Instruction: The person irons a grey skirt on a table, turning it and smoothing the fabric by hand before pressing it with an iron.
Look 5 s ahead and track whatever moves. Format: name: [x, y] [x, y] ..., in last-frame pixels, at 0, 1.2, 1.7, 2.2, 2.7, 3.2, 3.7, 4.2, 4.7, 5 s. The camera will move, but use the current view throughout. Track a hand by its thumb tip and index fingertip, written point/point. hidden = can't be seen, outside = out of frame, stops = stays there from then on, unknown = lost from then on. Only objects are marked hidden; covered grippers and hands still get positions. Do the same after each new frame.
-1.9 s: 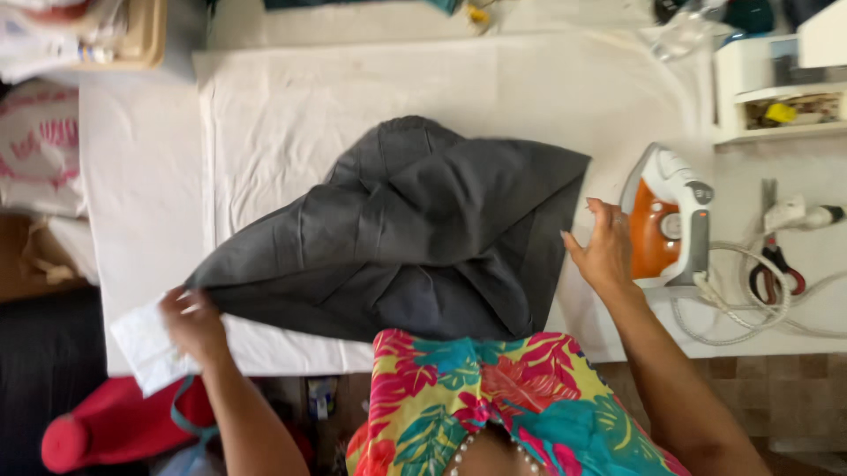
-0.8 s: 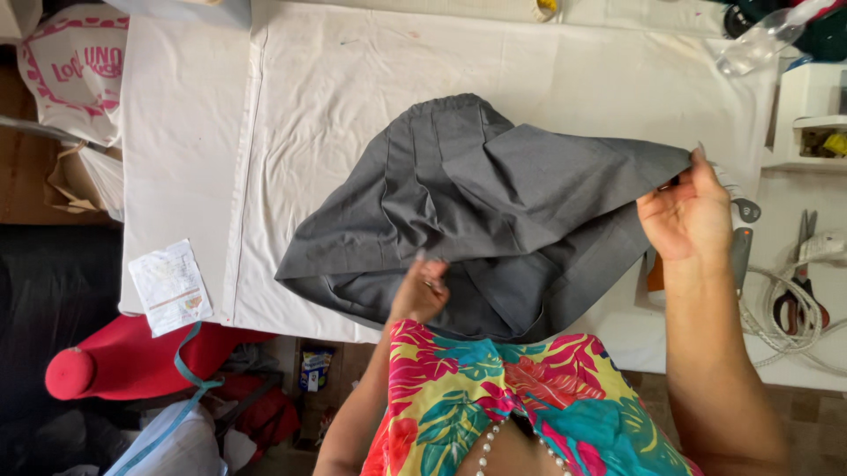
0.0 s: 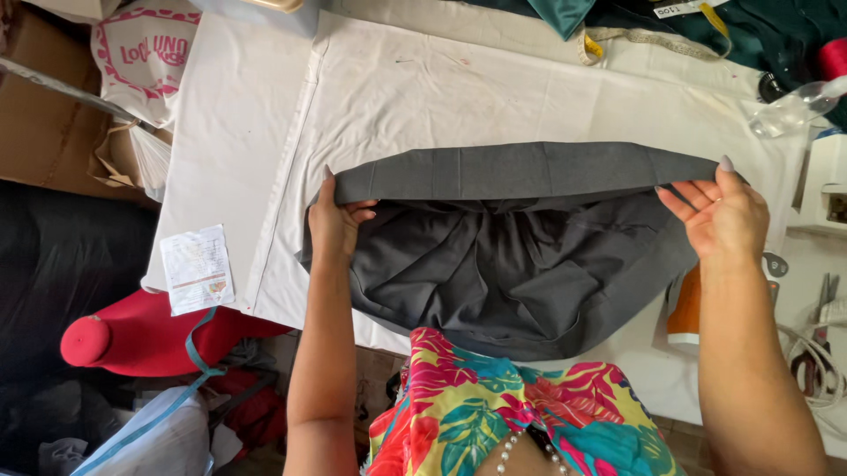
grey skirt: [510, 241] [539, 212] [548, 184] [571, 179] [573, 196] [567, 204] [534, 223] [553, 212] [566, 228] [567, 214]
orange and white iron: [688, 301] [688, 301] [733, 273] [677, 323] [712, 368] [684, 341] [670, 358] [615, 336] [661, 280] [670, 289]
left hand: [331, 170]/[354, 183] [696, 55]/[682, 95] [772, 122]/[747, 165] [798, 167]/[774, 185] [577, 246]/[595, 248] [553, 302]/[561, 295] [507, 388]/[498, 377] [526, 325]/[521, 302] [669, 181]/[682, 151] [693, 146]/[681, 141]
right hand: [725, 160]/[714, 172] [582, 346]/[591, 370] [751, 270]/[758, 290] [701, 351]/[699, 352] [722, 393]/[726, 393] [695, 367]/[700, 364] [675, 381]/[684, 379] [604, 336]/[613, 342] [659, 275]/[662, 289] [673, 279]/[672, 293]

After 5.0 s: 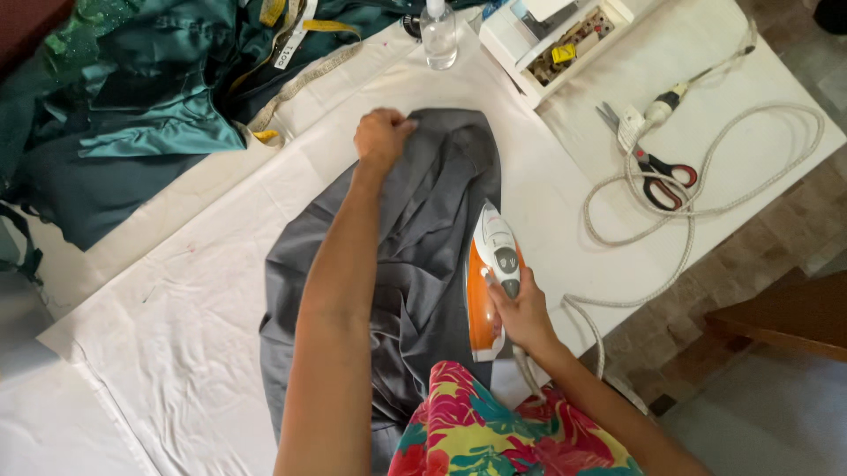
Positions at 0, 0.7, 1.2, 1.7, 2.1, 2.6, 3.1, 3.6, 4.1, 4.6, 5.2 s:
grey skirt: [393, 264] [411, 250] [395, 253] [396, 262] [395, 263] [395, 259] [392, 283] [399, 324] [441, 304] [391, 281] [194, 334]
orange and white iron: [494, 280] [496, 165] [494, 170] [494, 315] [495, 218] [495, 180] [550, 238] [561, 253] stops
left hand: [414, 126]/[404, 131] [471, 143]/[462, 131] [440, 350]/[432, 348] [416, 371]/[404, 372] [423, 373]/[409, 373] [377, 305]/[374, 297] [295, 318]/[333, 314] outside/[437, 467] [364, 243]/[361, 259] [205, 195]/[212, 192] outside
right hand: [484, 278]/[498, 281] [483, 144]/[500, 151] [484, 152]/[497, 157] [489, 316]/[498, 319] [488, 197]/[498, 206] [483, 152]/[499, 163] [530, 227]/[559, 222] [454, 324]/[434, 316] [527, 344]/[517, 324] [494, 235]/[508, 214] [413, 262]/[418, 234]

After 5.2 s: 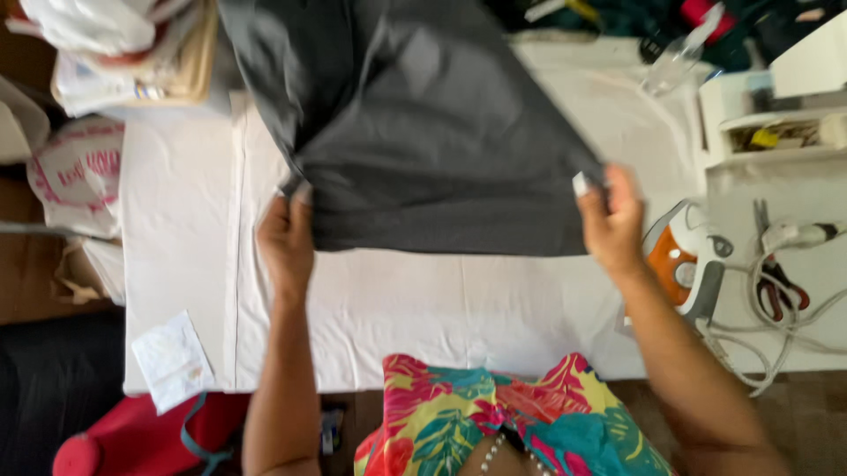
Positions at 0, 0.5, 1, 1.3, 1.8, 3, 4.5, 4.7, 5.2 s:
grey skirt: [417, 126] [395, 205] [391, 212] [391, 213] [388, 211] [383, 206] [180, 261] [366, 219] [494, 187]
left hand: [301, 192]/[304, 214] [363, 290]/[356, 284] [361, 293]/[353, 281] [359, 294]/[351, 283] [360, 292]/[351, 283] [359, 299]/[350, 291] [135, 11]/outside [426, 55]/[416, 53] [595, 77]/[605, 56]
right hand: [584, 188]/[600, 172] [527, 279]/[530, 266] [515, 282]/[510, 264] [515, 274]/[510, 256] [510, 269]/[506, 253] [506, 254]/[519, 251] [325, 324]/[349, 310] [482, 265]/[496, 269] [575, 223]/[582, 230]

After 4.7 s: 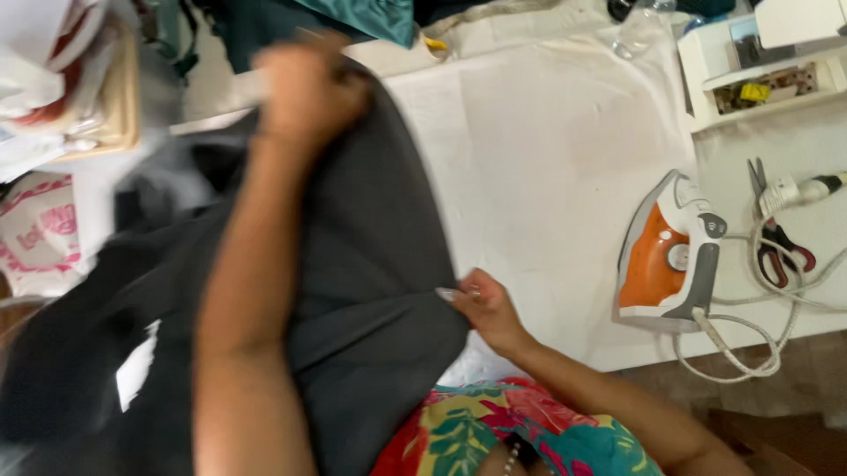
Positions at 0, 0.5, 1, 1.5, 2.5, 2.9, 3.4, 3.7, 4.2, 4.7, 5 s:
grey skirt: [311, 278] [455, 200] [453, 187] [456, 213] [453, 209] [447, 205] stops
left hand: [344, 85]/[333, 84] [542, 66]/[548, 42] [441, 274]/[437, 264] [440, 293]/[422, 288] [411, 217]/[399, 217] [398, 229]/[386, 223] [392, 236]/[378, 224] [453, 274]/[422, 233] [458, 274]/[426, 232] [516, 296]/[508, 247] [510, 269]/[506, 232]
right hand: [446, 299]/[463, 301] [548, 221]/[556, 227] [488, 311]/[495, 304] [534, 356]/[538, 350] [555, 247]/[585, 239] [536, 269]/[557, 264] [515, 248]/[517, 227] [474, 244]/[471, 233] [518, 254]/[522, 241] [536, 255]/[544, 241] [536, 248]/[540, 237]

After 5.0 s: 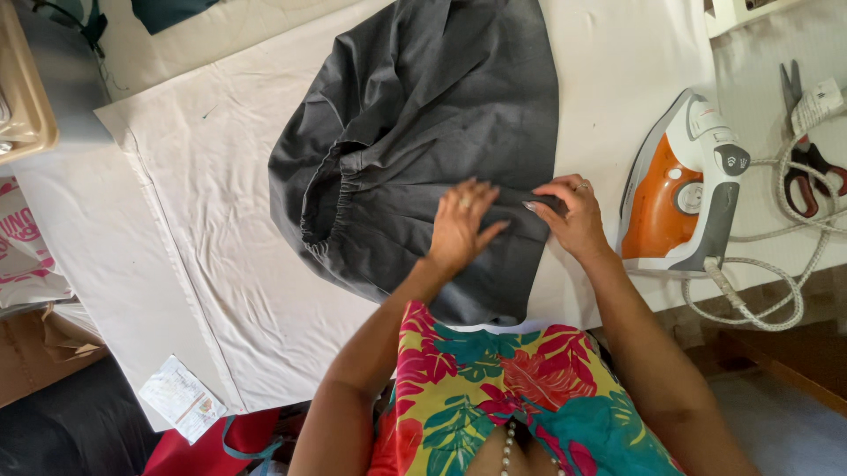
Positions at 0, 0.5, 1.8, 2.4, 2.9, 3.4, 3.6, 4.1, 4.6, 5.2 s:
grey skirt: [426, 156] [422, 155] [424, 152] [417, 153] [415, 163] [423, 158] [427, 162] [411, 161] [411, 147] [410, 149]
orange and white iron: [682, 189] [682, 189] [682, 189] [660, 205] [547, 274] [556, 244] [563, 234] [566, 204] [533, 196] [516, 214]
left hand: [505, 227]/[498, 187] [507, 206]/[508, 195] [529, 242]/[534, 201] [531, 252]/[533, 204] [507, 219]/[511, 176] [379, 183]/[352, 175] [367, 167]/[354, 162] [370, 186]/[363, 173] [364, 187]/[357, 178] [367, 190]/[354, 175]
right hand: [532, 202]/[536, 190] [537, 208]/[539, 196] [540, 191]/[555, 189] [674, 205]/[698, 214] [553, 279]/[582, 278] [562, 241]/[596, 236] [564, 234]/[604, 224] [573, 226]/[594, 190] [535, 215]/[563, 187] [508, 242]/[525, 208]

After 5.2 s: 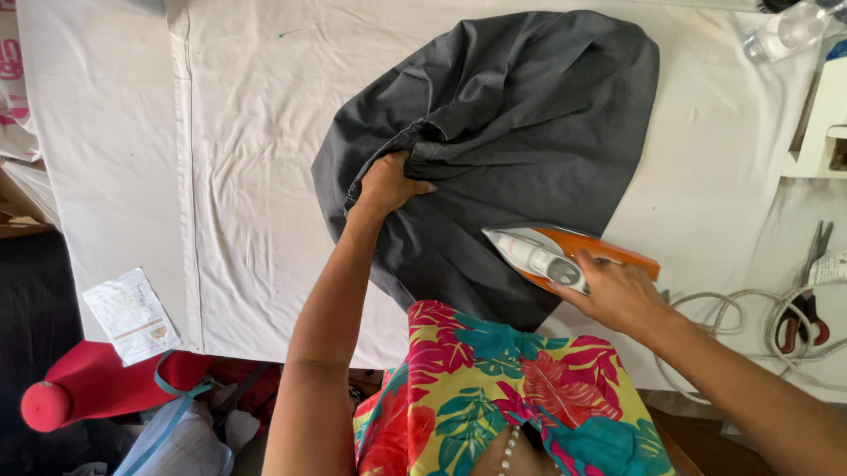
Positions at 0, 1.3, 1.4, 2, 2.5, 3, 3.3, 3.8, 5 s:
grey skirt: [487, 161] [488, 156] [487, 156] [490, 154] [489, 161] [485, 162] [477, 172] [477, 179] [492, 179]
orange and white iron: [566, 264] [498, 219] [499, 220] [510, 215] [500, 200] [494, 195] [520, 235] [599, 274] [551, 243]
left hand: [429, 184]/[419, 161] [433, 170]/[435, 155] [429, 171]/[435, 159] [423, 176]/[437, 154] [375, 201]/[375, 184] [454, 337]/[477, 305] [473, 326]/[489, 319] [478, 344]/[491, 327] [455, 159]/[436, 145]
right hand: [554, 290]/[577, 263] [471, 232]/[506, 219] [476, 239]/[509, 225] [491, 231]/[527, 215] [473, 215]/[506, 195] [470, 214]/[496, 187] [502, 255]/[531, 229] [591, 294]/[621, 274] [528, 256]/[558, 241]

